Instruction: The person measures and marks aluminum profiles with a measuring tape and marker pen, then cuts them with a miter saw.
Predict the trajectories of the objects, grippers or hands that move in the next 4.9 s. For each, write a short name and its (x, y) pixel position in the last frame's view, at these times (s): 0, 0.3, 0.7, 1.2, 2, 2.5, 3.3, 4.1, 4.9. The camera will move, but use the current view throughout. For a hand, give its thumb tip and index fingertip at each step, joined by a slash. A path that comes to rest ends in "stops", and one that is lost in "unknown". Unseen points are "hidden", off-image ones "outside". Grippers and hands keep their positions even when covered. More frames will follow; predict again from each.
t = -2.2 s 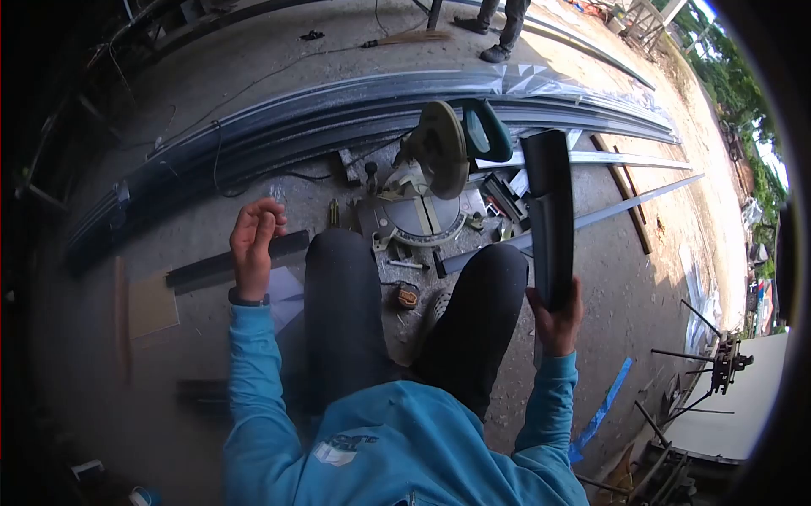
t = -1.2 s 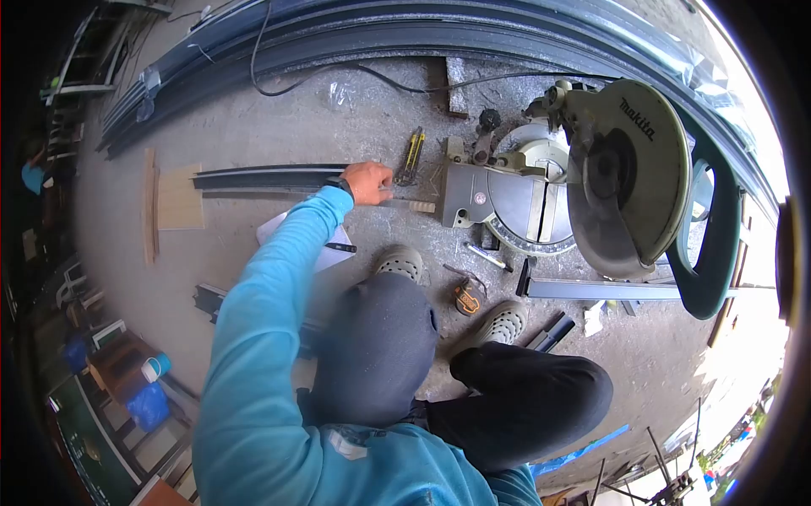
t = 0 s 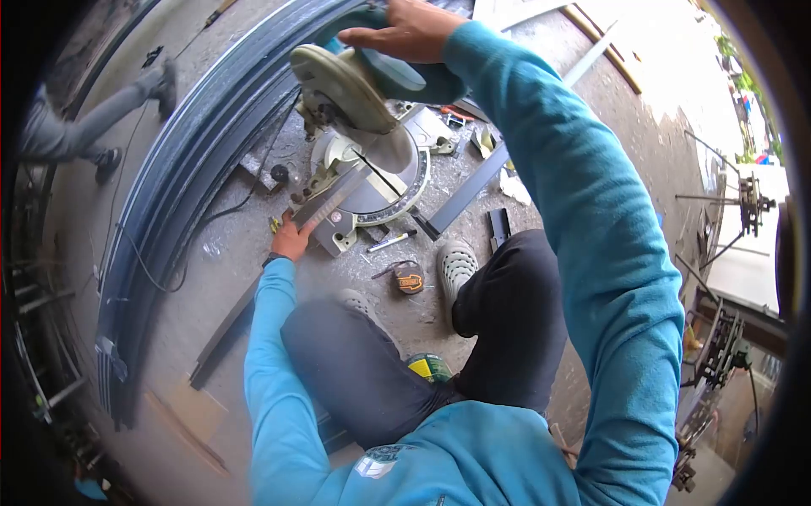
long thin aluminum strip: (269, 272) (246, 278) (236, 298) (232, 299) (231, 302) (233, 303) (266, 275) (275, 262) (269, 258)
Makita miter saw: (361, 114) (349, 123) (346, 134) (347, 135) (345, 136) (348, 133) (373, 137) (378, 141) (376, 148)
left hand: (310, 222)/(288, 212) (314, 213)/(294, 209) (317, 211)/(305, 210) (312, 215)/(305, 219) (317, 209)/(310, 212) (318, 208)/(310, 211) (319, 211)/(297, 207) stops
right hand: (343, 29)/outside (338, 27)/(364, 33) (349, 32)/(367, 41) (362, 38)/(365, 37) (351, 31)/(370, 37) (349, 26)/(372, 33) (445, 103)/(433, 134) (452, 147)/(445, 157) (457, 157)/(447, 159)

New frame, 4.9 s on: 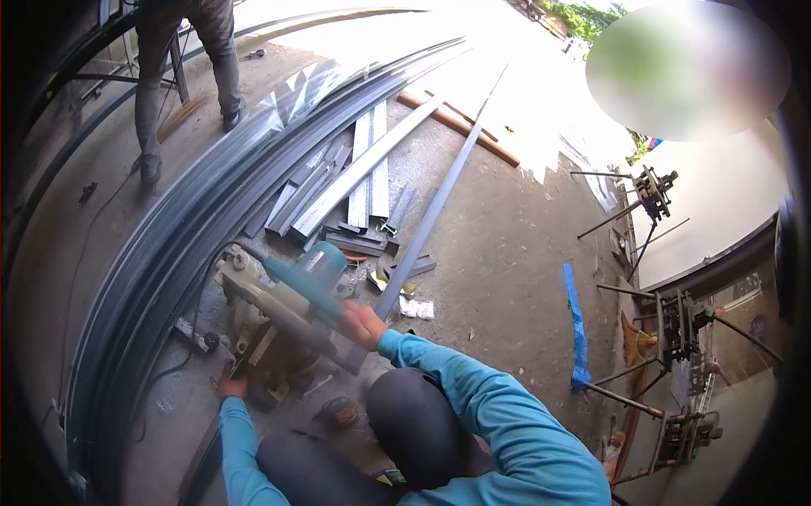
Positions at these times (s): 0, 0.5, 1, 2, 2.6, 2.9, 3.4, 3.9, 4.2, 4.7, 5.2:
dark aluminum profiles with white label film: (407, 353) (407, 353) (407, 353) hidden hidden hidden hidden (432, 391) (430, 387) (477, 370) outside
long thin aluminum strip: (218, 411) (221, 415) (211, 427) (219, 428) (202, 447) (226, 414) stops
Makita miter saw: (285, 310) (286, 308) (266, 287) stops
small aluminum piece: hidden hidden hidden hidden (479, 322) (234, 477) (68, 372) hidden hidden hidden hidden
left hand: (249, 368)/(230, 363) (250, 367)/(230, 360) (249, 371)/(230, 368) (249, 371)/(228, 372) (213, 419)/(202, 409) (233, 484)/(225, 453) (67, 383)/(68, 371) unknown
right hand: (346, 312)/(341, 313) (339, 300)/(331, 286) (333, 171)/(337, 165) (328, 325)/(325, 317) (477, 334)/(483, 315) (265, 482)/(242, 478) (466, 350)/(471, 337) (445, 411)/(465, 387) (439, 414)/(453, 395) (494, 394)/(480, 383) outside

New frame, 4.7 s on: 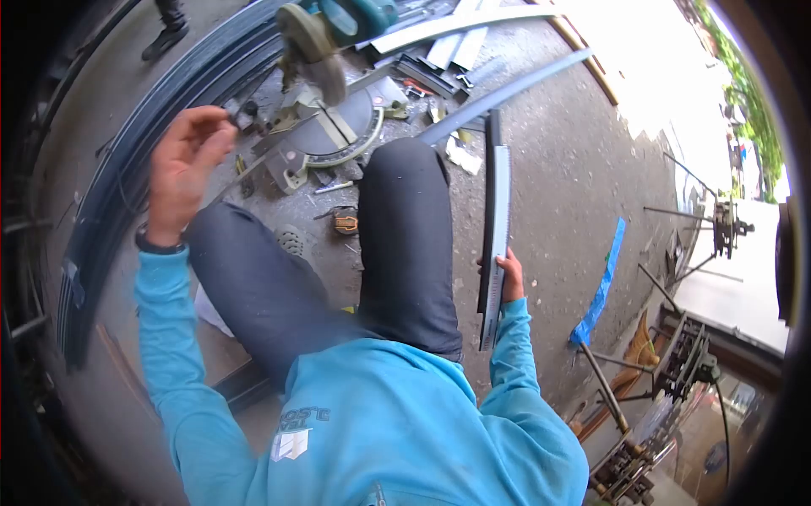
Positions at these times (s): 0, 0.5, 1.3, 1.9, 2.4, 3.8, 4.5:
dark aluminum profiles with white label film: (494, 230) (79, 179) (250, 197) (278, 281) (297, 292) (290, 299) (290, 299)
left hand: (224, 134)/(226, 112) (84, 241)/(85, 143) (169, 271)/(167, 246) (253, 268)/(241, 262) (244, 270)/(236, 260) (247, 302)/(240, 299) (205, 303)/(203, 301)
right hand: (500, 259)/(491, 244) (180, 245)/(120, 91) (394, 251)/(352, 211) (380, 290)/(326, 236) (356, 289)/(314, 259) (343, 199)/(336, 185) (347, 190)/(342, 180)

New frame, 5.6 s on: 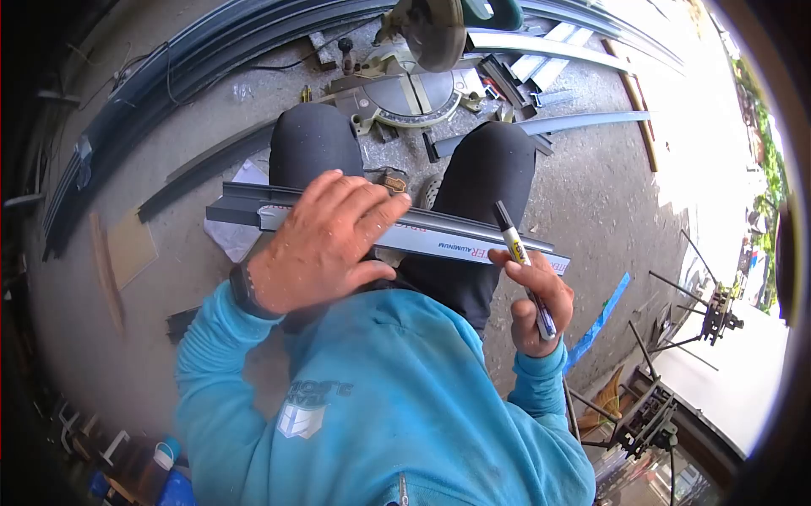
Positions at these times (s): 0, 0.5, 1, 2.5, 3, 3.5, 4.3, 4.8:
dark aluminum profiles with white label film: (399, 230) (405, 221) (396, 197) (314, 203) (356, 200) (403, 197) (397, 180) (392, 184)
white marker pen with black tip: (523, 268) (475, 227) (481, 192) hidden hidden hidden hidden hidden
left hand: (387, 273)/(409, 196) (344, 250)/(365, 197) (363, 226)/(370, 184) (422, 316)/(400, 277) unknown
right hand: (488, 311)/(508, 263) (468, 248)/(458, 226) (478, 215)/(466, 189) (467, 257)/(456, 259) unknown

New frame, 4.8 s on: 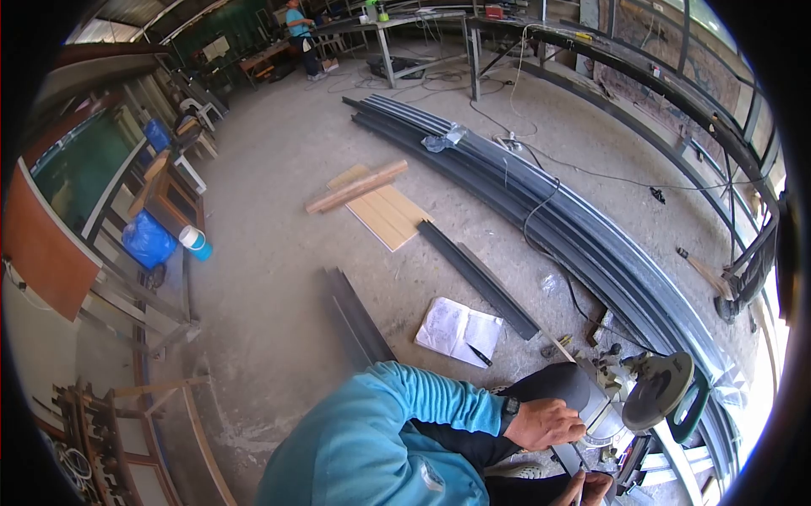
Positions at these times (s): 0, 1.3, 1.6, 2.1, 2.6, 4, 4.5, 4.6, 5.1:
right hand: (585, 471)/(586, 479) (581, 474)/(589, 478) (587, 469)/(582, 483) (581, 474)/(581, 480) (583, 470)/(580, 485) (588, 477)/(584, 492) (586, 478)/(583, 492) (590, 478)/(587, 493) (601, 483)/(595, 495)

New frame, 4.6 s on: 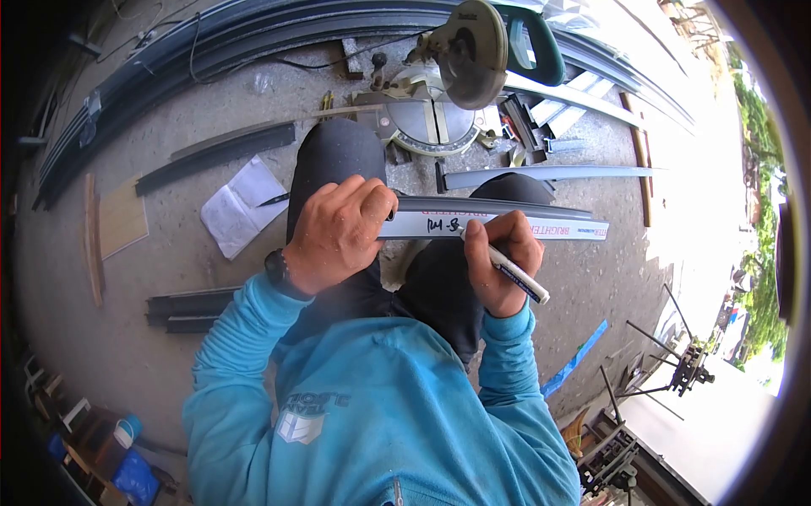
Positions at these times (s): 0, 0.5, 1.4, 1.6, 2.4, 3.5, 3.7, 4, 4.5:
dark aluminum profiles with white label film: (431, 219) (417, 220) (428, 219) (437, 219) (414, 225) (440, 217) (420, 221) stops
white marker pen with black tip: (509, 268) (525, 265) (528, 257) (528, 260) (538, 257) stops
right hand: (477, 223)/(493, 242) (499, 218)/(510, 233) (503, 216)/(513, 240) (502, 218)/(514, 240) (515, 215)/(521, 237) stops

